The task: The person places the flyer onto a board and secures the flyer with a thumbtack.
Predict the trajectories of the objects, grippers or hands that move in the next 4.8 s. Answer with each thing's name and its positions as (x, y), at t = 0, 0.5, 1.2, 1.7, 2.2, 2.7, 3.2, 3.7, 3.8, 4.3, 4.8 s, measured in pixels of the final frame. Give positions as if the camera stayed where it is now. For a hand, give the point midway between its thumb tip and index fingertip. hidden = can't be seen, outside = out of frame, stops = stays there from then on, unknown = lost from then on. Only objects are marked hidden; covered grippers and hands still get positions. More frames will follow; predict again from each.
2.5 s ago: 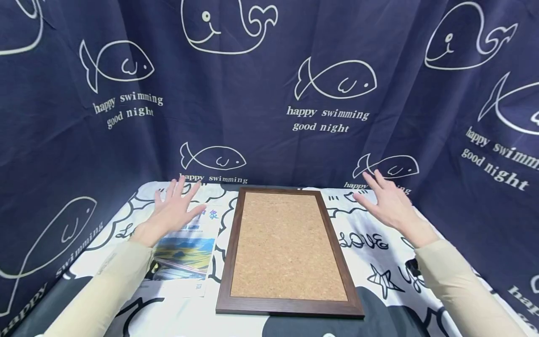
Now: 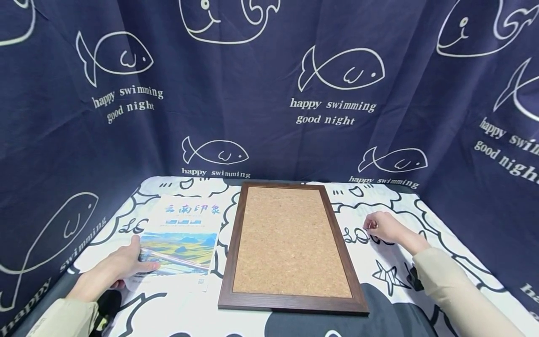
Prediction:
white flyer with landscape picture: (178, 241) (178, 241) (181, 240) (184, 228) (191, 200) (235, 197) (272, 216) (289, 233) stops
left hand: (151, 252) (151, 253) (150, 250) (158, 233) (170, 211) (213, 207) (252, 222) (269, 238) (270, 240) (271, 245) (260, 248)
right hand: (373, 232) (373, 232) (373, 232) (373, 232) (373, 232) (373, 232) (374, 232) (374, 231) (374, 229) (372, 220) (360, 214)

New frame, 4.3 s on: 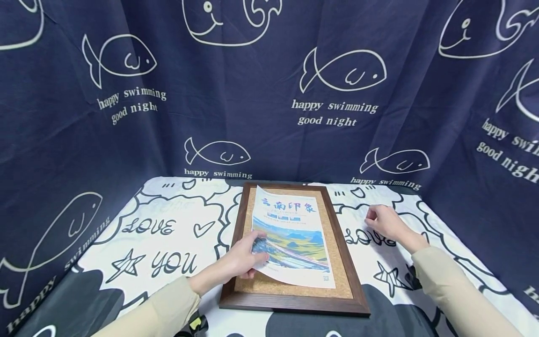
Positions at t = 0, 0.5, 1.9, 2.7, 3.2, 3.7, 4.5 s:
small thumbtack: hidden (356, 214) (291, 195) (286, 197) stops
left hand: (272, 246) (261, 248) (272, 254) unknown
right hand: (374, 221) (362, 215) (295, 196) (290, 198) stops

